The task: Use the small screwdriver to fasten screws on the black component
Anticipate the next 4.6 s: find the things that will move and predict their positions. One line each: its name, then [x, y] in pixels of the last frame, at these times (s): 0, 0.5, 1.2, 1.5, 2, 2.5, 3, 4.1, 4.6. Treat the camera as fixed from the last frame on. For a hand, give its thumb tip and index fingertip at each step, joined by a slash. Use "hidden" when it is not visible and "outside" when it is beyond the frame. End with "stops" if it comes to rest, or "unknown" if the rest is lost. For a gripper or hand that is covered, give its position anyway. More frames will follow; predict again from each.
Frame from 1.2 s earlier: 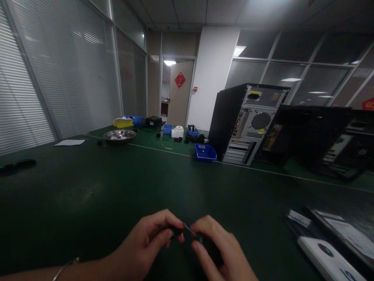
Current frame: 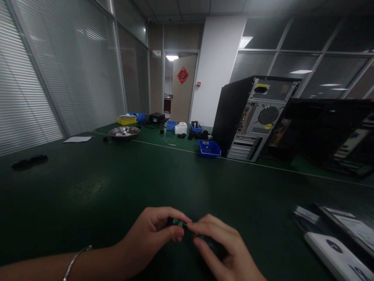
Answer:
small green-handled screwdriver: [203, 240] [203, 240] [199, 237] [200, 241] [204, 233] [205, 238] [205, 240] [203, 228] [202, 251]
black plastic component: [175, 222] [177, 220] [187, 211] [183, 220] [179, 217] [177, 219] [177, 219] [177, 263] [177, 263]
small green circuit board: [178, 223] [178, 220] [183, 216] [183, 220] [180, 217] [179, 220] [180, 219] [194, 271] [191, 268]
left hand: [187, 234]/[192, 225] [186, 231]/[191, 222] [185, 225]/[188, 208] [184, 229]/[191, 219] [180, 222]/[191, 213] [183, 227]/[191, 220] [184, 226]/[190, 221] [185, 240]/[193, 248] [184, 236]/[187, 248]
right hand: [198, 240]/[184, 232] [197, 241]/[183, 233] [198, 244]/[184, 232] [198, 246]/[185, 237] [198, 237]/[186, 223] [196, 238]/[183, 225] [196, 240]/[182, 228] [197, 230]/[191, 232] outside/[196, 264]

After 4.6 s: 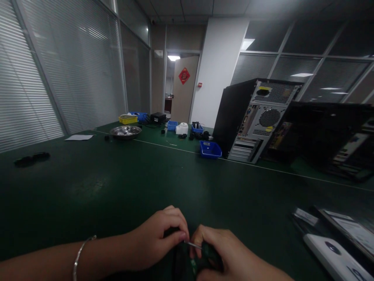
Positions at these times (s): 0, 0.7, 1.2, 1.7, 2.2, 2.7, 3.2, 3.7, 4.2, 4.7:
small green-handled screwdriver: [205, 251] [213, 224] [212, 211] [217, 227] [219, 228] [224, 230] [220, 237] [213, 250] [208, 249] [215, 249]
black plastic component: [181, 261] [181, 261] [181, 261] [181, 261] [178, 253] [190, 230] [190, 235] [189, 237] [188, 229] [189, 233]
small green circuit board: [193, 266] [193, 235] [195, 233] [198, 232] [200, 231] [201, 227] [196, 232] [194, 238] hidden hidden
left hand: [187, 235]/[190, 247] [189, 243]/[192, 233] [187, 237]/[191, 223] [189, 247]/[191, 234] outside/[182, 255] [193, 256]/[193, 224] [195, 261]/[195, 231] [197, 259]/[194, 230] [194, 237]/[198, 232] [194, 237]/[202, 236]
right hand: outside/[198, 262] [194, 236]/[200, 225] [197, 210]/[196, 200] [199, 226]/[197, 213] [198, 234]/[208, 230] [200, 237]/[214, 235] [194, 245]/[210, 238] [195, 251]/[203, 252] [199, 258]/[201, 250] [203, 248]/[201, 234]

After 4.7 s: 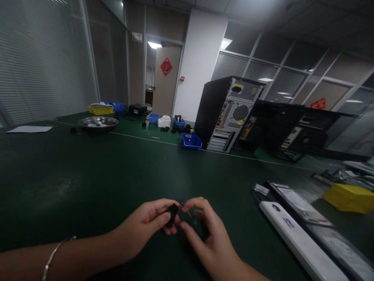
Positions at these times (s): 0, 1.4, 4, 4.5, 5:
small green-handled screwdriver: [195, 222] [182, 223] hidden hidden [185, 224]
black plastic component: [172, 215] [161, 214] stops
left hand: [177, 216]/[184, 214] [169, 218]/[176, 210] [168, 217]/[178, 209] [167, 219]/[178, 211] [170, 218]/[178, 213]
right hand: [185, 224]/[183, 212] [186, 229]/[172, 216] unknown

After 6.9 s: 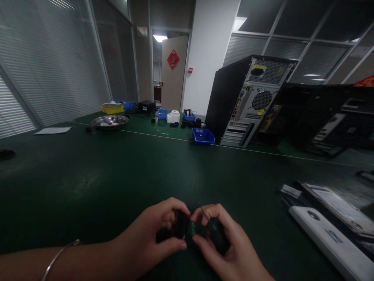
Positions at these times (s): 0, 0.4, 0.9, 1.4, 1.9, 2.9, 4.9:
small green-handled screwdriver: [213, 226] [214, 229] [210, 236] [199, 244] [209, 229] [201, 234] hidden
black plastic component: [181, 224] [183, 225] [183, 231] [183, 221] [179, 222] [174, 218] [182, 214]
small green circuit board: [192, 228] [191, 229] [189, 233] hidden hidden [177, 218] [184, 214]
left hand: [187, 247]/[192, 222] [192, 252]/[187, 216] [193, 262]/[187, 222] [192, 236]/[192, 217] [187, 225]/[197, 216] [183, 229]/[191, 217] [185, 217]/[200, 207]
right hand: [199, 238]/[200, 229] [195, 238]/[202, 231] [198, 243]/[198, 239] [194, 246]/[192, 249] [201, 237]/[196, 233] [198, 239]/[183, 229] unknown

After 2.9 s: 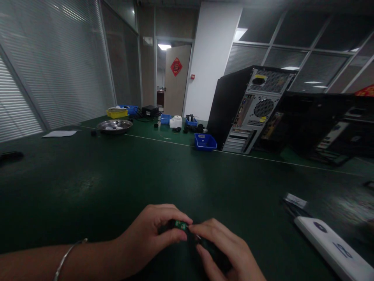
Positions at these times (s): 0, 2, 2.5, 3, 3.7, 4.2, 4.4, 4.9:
small green-handled screwdriver: [205, 243] hidden [209, 240] [209, 239] [209, 240] [209, 237] [211, 238] [204, 257]
black plastic component: [177, 225] [186, 221] [181, 222] [181, 225] [181, 223] [183, 221] [182, 222] [184, 243]
small green circuit board: [181, 225] [188, 221] [184, 224] [182, 225] [184, 224] [184, 221] [184, 221] [193, 252]
left hand: [186, 237]/[195, 225] [189, 224]/[203, 214] [188, 235]/[198, 225] [188, 233]/[199, 224] [190, 237]/[199, 228] [190, 234]/[200, 225] [190, 232]/[199, 223] [198, 275]/[198, 234]

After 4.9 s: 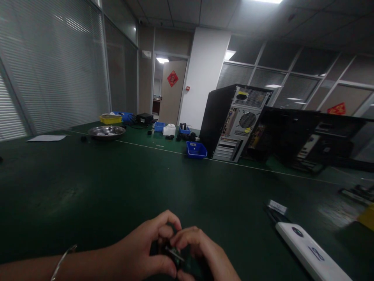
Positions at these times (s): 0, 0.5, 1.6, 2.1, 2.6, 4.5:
small green-handled screwdriver: [186, 262] [184, 263] [194, 249] [192, 255] [190, 254] [212, 236]
black plastic component: [167, 249] [168, 255] [172, 237] [175, 241] [173, 247] [171, 227]
small green circuit board: [175, 258] [176, 264] [185, 248] [181, 258] [179, 256] hidden
left hand: outside/[181, 239] outside/[183, 251] [180, 242]/[177, 228] [180, 250]/[189, 238] [184, 262]/[194, 249] [181, 233]/[184, 225]
right hand: [181, 276]/[176, 253] [179, 278]/[174, 260] [189, 258]/[185, 246] [183, 272]/[185, 251] [180, 270]/[181, 250] [202, 229]/[196, 247]

